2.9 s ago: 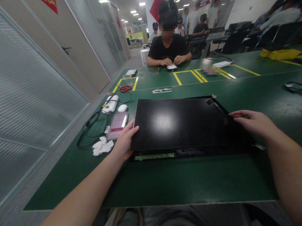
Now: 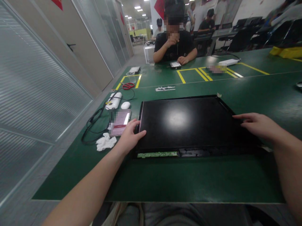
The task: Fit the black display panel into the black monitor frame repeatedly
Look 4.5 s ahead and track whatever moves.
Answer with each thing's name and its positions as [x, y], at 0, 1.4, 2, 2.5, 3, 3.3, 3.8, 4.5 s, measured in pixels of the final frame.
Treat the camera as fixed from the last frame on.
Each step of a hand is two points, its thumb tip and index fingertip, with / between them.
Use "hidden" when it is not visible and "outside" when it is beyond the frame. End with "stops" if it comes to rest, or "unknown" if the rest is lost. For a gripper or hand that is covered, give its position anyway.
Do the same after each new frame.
left hand: [146, 131]/[143, 123] [145, 133]/[143, 125] [146, 135]/[145, 123] [147, 149]/[150, 132] [147, 151]/[152, 136] stops

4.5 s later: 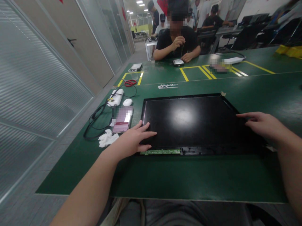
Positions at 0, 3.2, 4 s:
left hand: [149, 146]/[155, 134] [142, 128]/[146, 122] [140, 126]/[141, 111]

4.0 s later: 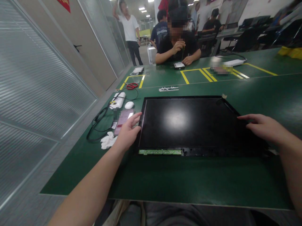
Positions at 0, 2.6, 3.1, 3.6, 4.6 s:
black display panel: [193, 122] [191, 118] [191, 118] [191, 118] [196, 110]
left hand: [141, 128]/[142, 114] [146, 125]/[148, 116] [149, 125]/[148, 114] [150, 126]/[149, 114] [149, 126]/[148, 110]

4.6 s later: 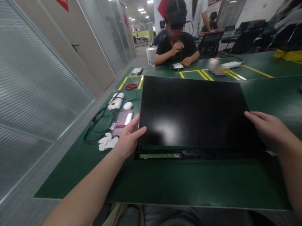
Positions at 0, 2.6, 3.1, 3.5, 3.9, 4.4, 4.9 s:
black display panel: [194, 112] hidden [272, 102] [272, 102] [272, 101] [262, 95] [214, 110]
left hand: [148, 128]/[147, 112] [156, 140]/[158, 134] [160, 163]/[163, 136] [160, 167]/[168, 142] [160, 165]/[166, 141] [153, 132]/[155, 123] [140, 118]/[148, 116]

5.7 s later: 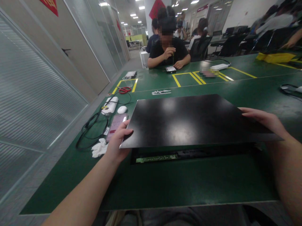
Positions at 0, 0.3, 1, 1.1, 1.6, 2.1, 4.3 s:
black display panel: [189, 119] [186, 122] [179, 123] [179, 123] [181, 123] stops
left hand: [134, 130]/[135, 120] [133, 132]/[132, 121] [137, 132]/[132, 120] [138, 132]/[133, 120] [141, 133]/[135, 120] [142, 134]/[135, 121] [141, 130]/[139, 118]
right hand: [241, 115]/[235, 112] [235, 117]/[230, 116] [233, 116]/[229, 111] stops

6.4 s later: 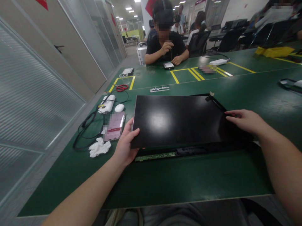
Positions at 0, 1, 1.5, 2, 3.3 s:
right hand: [226, 118]/[225, 115] [232, 120]/[224, 115] [231, 120]/[223, 114] [232, 120]/[223, 115] [233, 122]/[224, 115]

